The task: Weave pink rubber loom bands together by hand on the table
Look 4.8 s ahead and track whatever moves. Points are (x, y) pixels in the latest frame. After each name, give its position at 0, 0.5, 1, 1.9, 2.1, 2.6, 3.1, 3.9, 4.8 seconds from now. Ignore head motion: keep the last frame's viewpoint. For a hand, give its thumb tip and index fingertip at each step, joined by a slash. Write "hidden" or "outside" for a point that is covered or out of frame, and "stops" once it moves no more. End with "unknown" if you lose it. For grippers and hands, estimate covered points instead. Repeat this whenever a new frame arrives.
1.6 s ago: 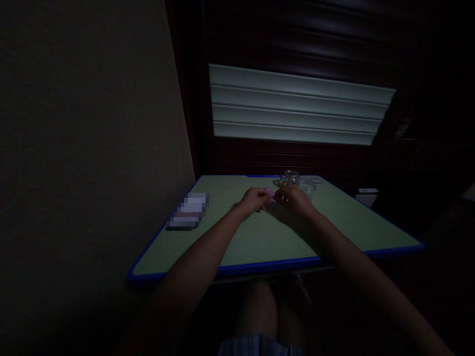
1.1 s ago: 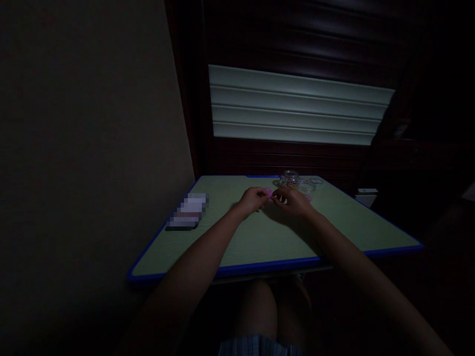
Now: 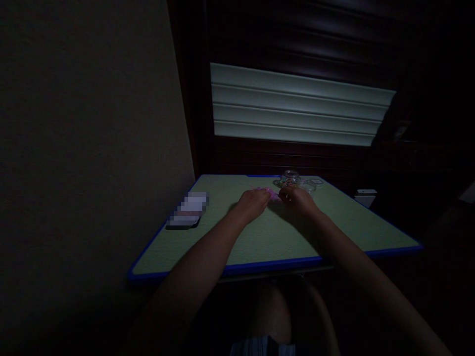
right hand: (283, 196)/(280, 197) (310, 185)/(309, 188) (310, 184)/(309, 187) (276, 208)/(274, 208) (277, 208)/(274, 209) (280, 203)/(276, 204) (280, 200)/(275, 201) (279, 201)/(274, 202) (276, 200)/(274, 196)

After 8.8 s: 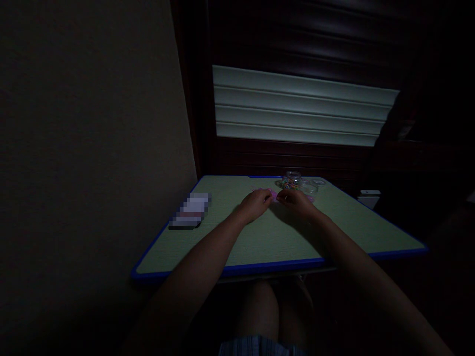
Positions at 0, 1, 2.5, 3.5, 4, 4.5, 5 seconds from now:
right hand: (278, 199)/(277, 201) (282, 201)/(277, 202) (311, 186)/(312, 189) (301, 187)/(300, 186) (281, 203)/(279, 202) (280, 209)/(278, 209) (282, 208)/(278, 209)

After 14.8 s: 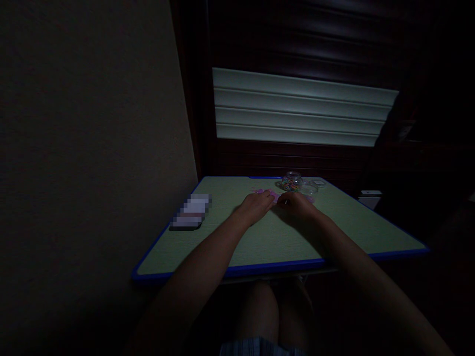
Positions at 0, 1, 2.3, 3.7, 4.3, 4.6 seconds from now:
right hand: (281, 205)/(278, 206) (279, 205)/(277, 203) (284, 200)/(280, 201) (310, 185)/(309, 187) (286, 200)/(284, 202) (284, 204)/(281, 204)

